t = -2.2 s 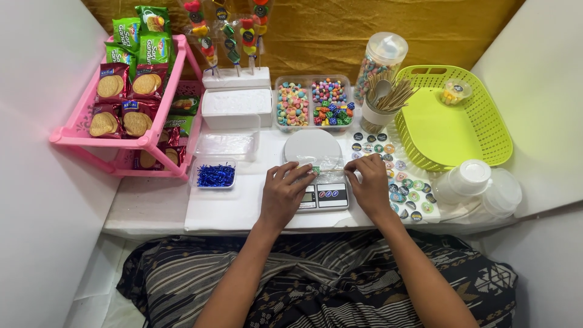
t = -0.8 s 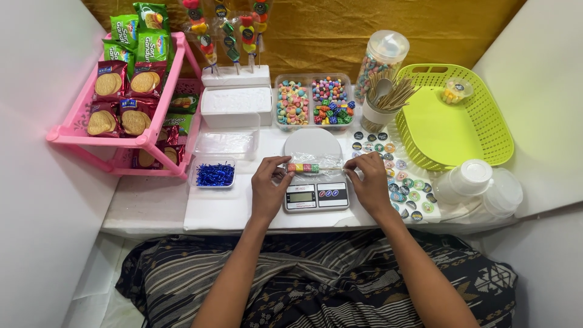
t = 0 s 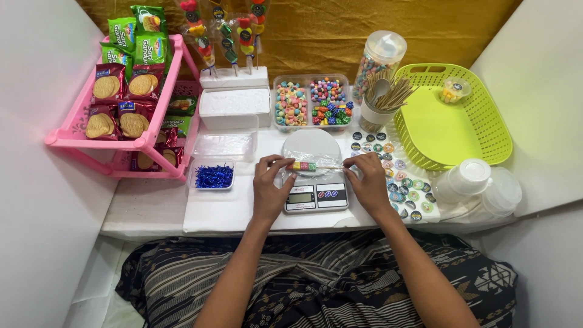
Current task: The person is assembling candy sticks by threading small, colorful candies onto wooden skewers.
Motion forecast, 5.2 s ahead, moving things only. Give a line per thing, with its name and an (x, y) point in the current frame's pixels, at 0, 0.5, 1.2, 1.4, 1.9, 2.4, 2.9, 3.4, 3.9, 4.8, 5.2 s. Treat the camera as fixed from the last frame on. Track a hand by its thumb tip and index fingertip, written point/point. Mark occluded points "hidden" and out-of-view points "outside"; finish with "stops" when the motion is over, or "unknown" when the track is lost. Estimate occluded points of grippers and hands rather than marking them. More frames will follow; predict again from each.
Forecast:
left hand: (295, 176)/(294, 159) (310, 187)/(320, 168) (313, 179)/(316, 172) (312, 176)/(315, 172) (313, 177)/(316, 172) (313, 176)/(316, 171) (312, 177)/(315, 172) (314, 177)/(315, 170) stops
right hand: (344, 170)/(342, 165) (323, 187)/(322, 174) (323, 173)/(322, 173) (327, 164)/(323, 161) (322, 159)/(315, 151) (321, 163)/(317, 162) (320, 174)/(318, 166) (319, 168)/(318, 167) (320, 166)/(317, 165) (319, 169)/(317, 170) (322, 171)/(320, 166)

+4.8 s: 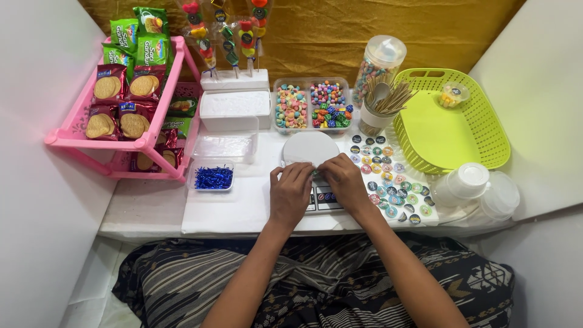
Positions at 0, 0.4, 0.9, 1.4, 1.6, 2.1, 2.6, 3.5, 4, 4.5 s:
left hand: (314, 175)/(315, 167) (314, 175)/(315, 167) (314, 176)/(315, 168) (313, 175)/(314, 169) (313, 175)/(314, 169) (313, 175)/(314, 170) (308, 177)/(294, 166) (308, 178)/(310, 180) (310, 179)/(309, 178) (285, 165)/(292, 166)
right hand: (320, 170)/(318, 171) (323, 173)/(321, 168) (325, 174)/(323, 172) (328, 179)/(324, 177) (329, 179)/(325, 178) (324, 180)/(323, 176) (330, 167)/(329, 171) (315, 178)/(314, 174) (315, 182)/(316, 187) (313, 183)/(313, 189)

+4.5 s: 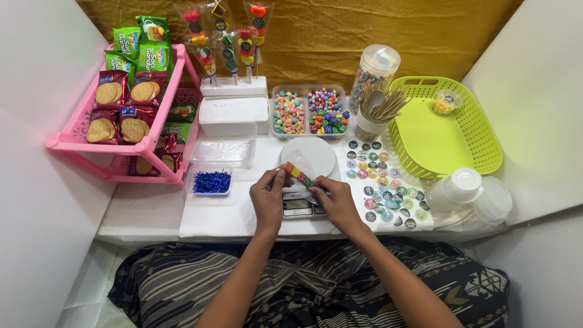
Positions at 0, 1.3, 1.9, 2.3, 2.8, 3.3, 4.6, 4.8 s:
left hand: (283, 170)/(290, 171) (313, 185)/(313, 185) (311, 185)/(313, 185) (315, 186)/(308, 185) (317, 187)/(307, 179) (312, 185)/(308, 188) stops

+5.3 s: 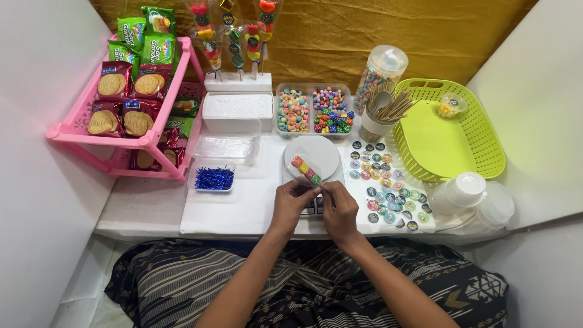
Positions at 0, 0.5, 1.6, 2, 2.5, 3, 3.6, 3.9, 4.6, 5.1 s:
candy skewer in clear plastic wrapper: (306, 170) (306, 172) (311, 174) (313, 174) (315, 170) (313, 170) (320, 165) (328, 162) (325, 163) (323, 164)
left hand: (323, 192)/(318, 187) (323, 191)/(318, 187) (324, 193)/(319, 192) (323, 193)/(318, 195) (319, 189)/(316, 188) (321, 188)/(315, 189) (309, 181)/(307, 179) (265, 161)/(264, 160) (215, 180)/(214, 174) (216, 178)/(218, 173)

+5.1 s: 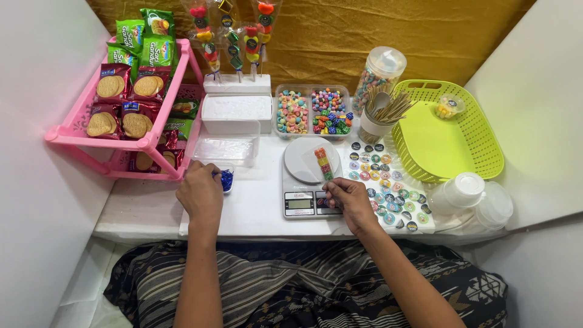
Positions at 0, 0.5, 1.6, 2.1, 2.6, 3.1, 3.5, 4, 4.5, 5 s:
candy skewer in clear plastic wrapper: (323, 164) (323, 164) (316, 169) (319, 166) (319, 165) (307, 174) (297, 202) (283, 240) (307, 180) (327, 163)
blue metallic twist tie: hidden (211, 170) (311, 186) (315, 184) (316, 185) (319, 190) (313, 205) (305, 226) (325, 192) (329, 186)
left hand: (216, 179)/(218, 174) (207, 170)/(211, 165) (309, 182)/(306, 182) (309, 185)/(306, 186) (310, 185)/(305, 188) (314, 188)/(316, 193) (316, 191)/(313, 202) (303, 219)/(299, 212) (327, 201)/(323, 198) (330, 197)/(330, 201)
right hand: (328, 183)/(325, 186) (328, 183)/(324, 186) (324, 186)/(323, 176) (327, 185)/(331, 180) (328, 183)/(334, 182) (321, 191)/(321, 190) (314, 204)/(313, 206) (312, 227)/(312, 231) (326, 194)/(327, 193) (344, 179)/(343, 182)

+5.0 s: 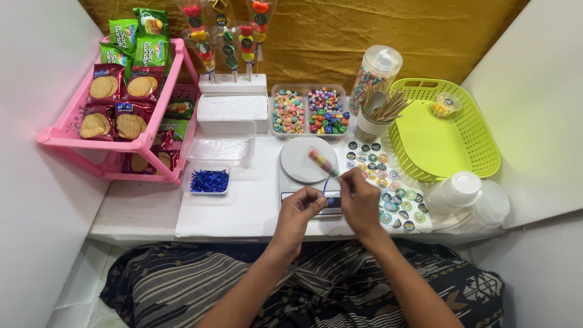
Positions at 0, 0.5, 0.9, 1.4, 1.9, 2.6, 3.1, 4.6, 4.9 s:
candy skewer in clear plastic wrapper: (323, 163) (331, 159) (315, 172) (310, 176) (314, 172) (301, 199) (290, 223) (304, 176) hidden
blue metallic twist tie: (325, 186) (318, 180) (326, 193) (324, 190) (324, 189) (318, 194) (314, 217) (322, 190) hidden
left hand: (327, 197)/(327, 202) (316, 194)/(319, 193) (319, 197)/(322, 194) (316, 197)/(316, 195) (314, 192)/(315, 193) (314, 188)/(315, 193) (311, 221)/(307, 219) (317, 191)/(319, 191) (312, 193)/(311, 195)
right hand: (341, 179)/(340, 182) (343, 180)/(344, 178) (329, 187)/(331, 181) (327, 191)/(328, 182) (330, 186)/(330, 185) (322, 196)/(318, 200) (317, 220)/(317, 224) (325, 194)/(322, 192) (319, 200)/(316, 203)

